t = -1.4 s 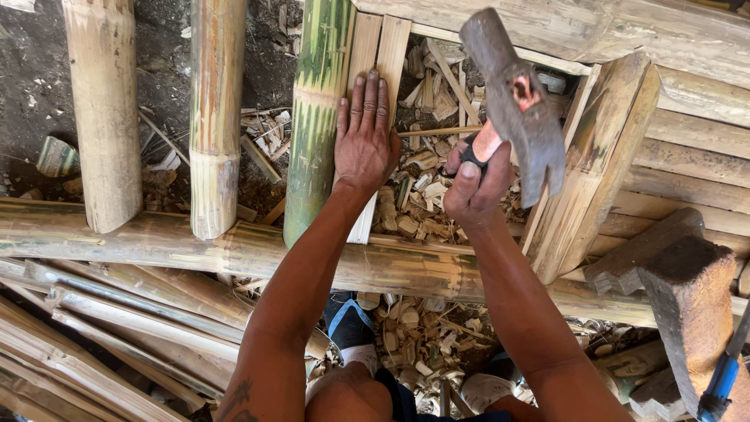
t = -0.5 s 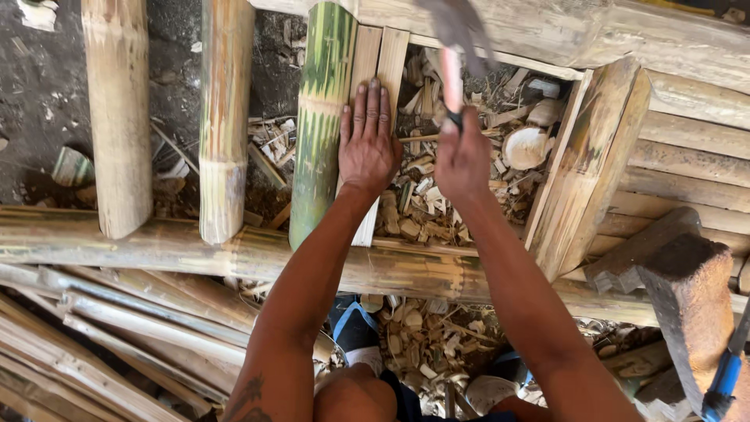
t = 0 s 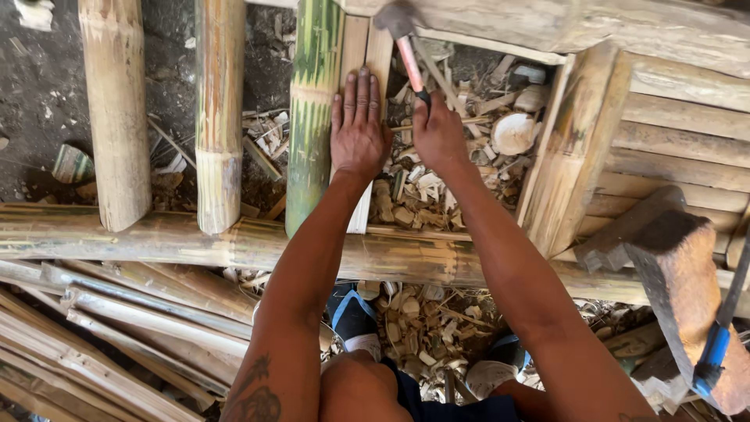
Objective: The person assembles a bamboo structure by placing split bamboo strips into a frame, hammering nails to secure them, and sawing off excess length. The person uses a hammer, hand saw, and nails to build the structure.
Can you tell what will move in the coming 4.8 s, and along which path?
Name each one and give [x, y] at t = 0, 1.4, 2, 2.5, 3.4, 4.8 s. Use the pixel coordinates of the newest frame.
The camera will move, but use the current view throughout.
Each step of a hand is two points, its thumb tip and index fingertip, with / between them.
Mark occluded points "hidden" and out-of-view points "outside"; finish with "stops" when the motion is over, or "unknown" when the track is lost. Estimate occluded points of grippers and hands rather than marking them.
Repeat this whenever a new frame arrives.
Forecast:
claw hammer with black grip: [410, 64] [595, 166] stops
split bamboo strip with grey-green face: hidden [113, 362] [123, 367] [387, 189] [410, 178] [410, 171]
left hand: [381, 125]/[370, 75] [169, 383]/[160, 375] [120, 373]/[127, 353] [376, 233]/[413, 223] [390, 192]/[425, 200] [381, 240]/[421, 225]
right hand: [422, 105]/[427, 106] [289, 326]/[271, 309] [318, 315]/[305, 301] [429, 276]/[422, 266] [393, 277]/[393, 281] [393, 274]/[394, 287]

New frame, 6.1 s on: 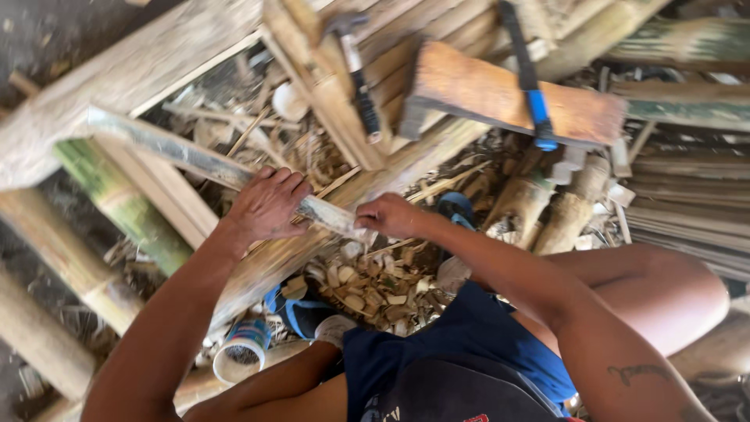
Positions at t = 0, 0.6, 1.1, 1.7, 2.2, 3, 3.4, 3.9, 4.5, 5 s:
hand saw with blue handle: [527, 76] [515, 49] [446, 81] [459, 44] [475, 41] [538, 27] [493, 32] [502, 64] [508, 95] [508, 95]
split bamboo strip with grey-green face: [229, 172] [356, 151] [366, 144] [418, 124] [435, 140] [462, 101] [450, 101] [349, 149] [213, 195] [204, 198]
left hand: [301, 230]/[298, 191] [422, 111]/[378, 90] [436, 114]/[397, 90] [408, 168]/[399, 150] [434, 167]/[429, 157] [442, 151]/[436, 123] [433, 161]/[426, 160] [363, 165]/[376, 125] [178, 298]/[162, 272] [227, 384]/[231, 378]
right hand: [355, 226]/[357, 224] [507, 109]/[524, 95] [462, 148]/[469, 126] [469, 121]/[473, 112] [481, 118]/[495, 106] [516, 86]/[533, 78] [489, 119]/[500, 112] [494, 101]/[504, 91] [254, 240]/[259, 239] [238, 240]/[251, 234]

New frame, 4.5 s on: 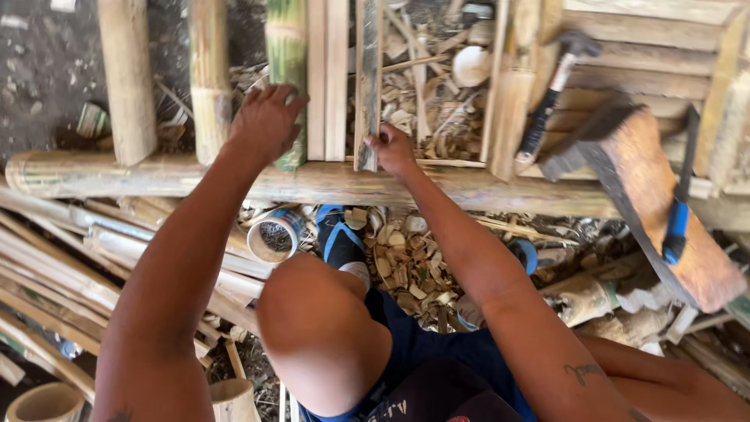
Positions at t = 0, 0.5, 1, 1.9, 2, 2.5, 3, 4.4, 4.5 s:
claw hammer with black grip: [553, 91] [553, 91] [553, 91] [553, 91] [553, 91] [542, 88] [392, 169] [397, 171] [394, 175]
left hand: [299, 130]/[304, 101] [270, 227]/[274, 226] [279, 236]/[276, 241] [297, 178]/[301, 177] [316, 150]/[319, 151] [358, 151]/[361, 149] [356, 155]/[366, 143] [353, 141]/[367, 122] [353, 141]/[367, 121]
right hand: [367, 137]/[370, 139] [355, 127]/[365, 131] [355, 128]/[363, 135] [373, 119]/[379, 116] [422, 107]/[426, 95] [517, 126]/[540, 120] [405, 192]/[412, 188] [407, 197]/[417, 192] [403, 196]/[410, 187]

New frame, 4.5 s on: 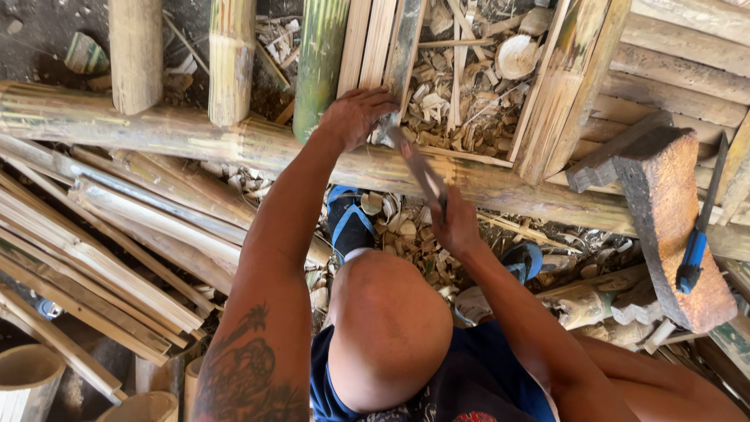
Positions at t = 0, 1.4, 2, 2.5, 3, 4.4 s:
claw hammer with black grip: [422, 173] [390, 146] [463, 13] outside outside [520, 17]
split bamboo strip with grey-green face: [405, 47] [412, 27] stops
left hand: [380, 129]/[398, 110] [290, 226]/[287, 216] outside outside outside [429, 22]/outside
right hand: [429, 198]/[436, 188] [405, 174]/[415, 173] [470, 24]/[475, 28] outside outside [518, 27]/[516, 30]

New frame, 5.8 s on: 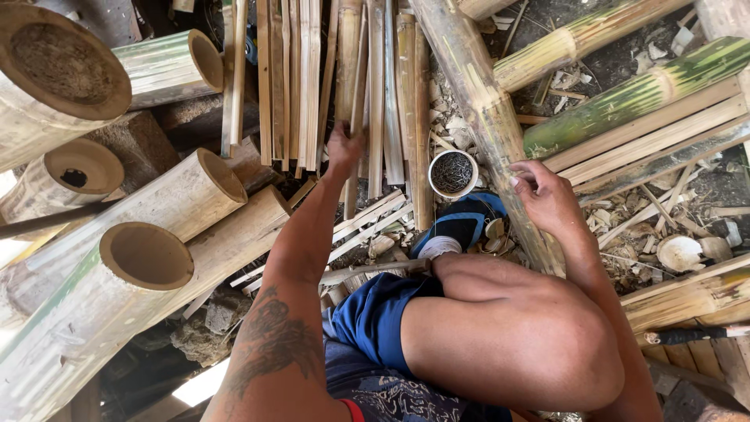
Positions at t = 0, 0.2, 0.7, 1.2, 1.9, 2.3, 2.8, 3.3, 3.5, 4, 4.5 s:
pale tan split bamboo strip: [356, 100] [351, 95] [598, 134] [699, 228] [697, 222] [692, 223] [689, 222] [694, 221] [722, 226] [736, 326] [709, 351]
left hand: [366, 129]/[360, 126] [351, 99]/[372, 105] [579, 155]/[623, 135] [684, 218]/[691, 248] [643, 223]/[669, 254] [616, 233]/[646, 261] [611, 237]/[641, 259] [612, 238]/[644, 257] [631, 261]/[671, 275] [734, 406]/outside outside
right hand: [513, 182]/[514, 166] [532, 189]/[534, 173] [724, 256]/outside [597, 267]/[617, 265] [605, 258]/[603, 267] [601, 256]/[599, 268] [604, 257]/[600, 262] [602, 261]/[597, 265] [617, 282]/[613, 282] outside outside

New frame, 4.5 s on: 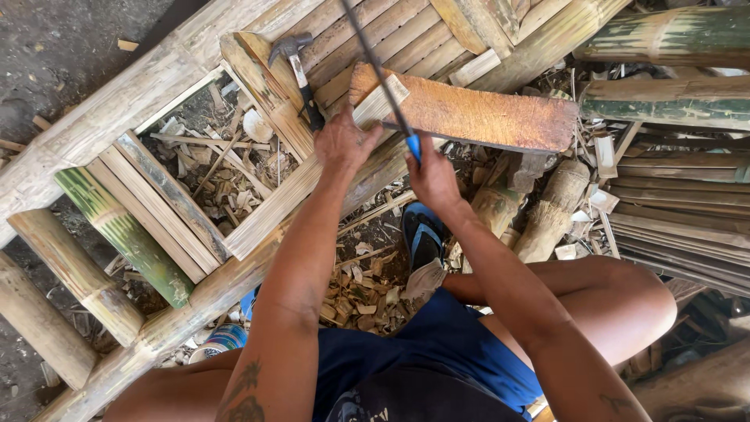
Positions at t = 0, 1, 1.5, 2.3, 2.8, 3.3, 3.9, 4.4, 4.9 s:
hand saw with blue handle: [387, 91] [411, 81] [391, 63] [414, 73] [429, 88] [418, 94] [436, 93] stops
pale tan split bamboo strip: [314, 170] [379, 163] [381, 169] [396, 178] [374, 199] [382, 172] [258, 168] [184, 187] [177, 191]
left hand: [382, 131]/[347, 109] [379, 186]/[372, 167] [395, 189]/[390, 192] [404, 191]/[400, 177] [390, 189]/[383, 190] [386, 186]/[374, 170] [257, 175]/[245, 162] [206, 236]/[179, 206] [207, 239]/[175, 208]
right hand: [406, 157]/[417, 136] [413, 132]/[426, 118] [417, 131]/[433, 111] [439, 123]/[456, 117] [446, 134]/[457, 130] [433, 145]/[447, 138] [299, 228]/[302, 216] [231, 236]/[240, 232] [227, 239]/[239, 237]

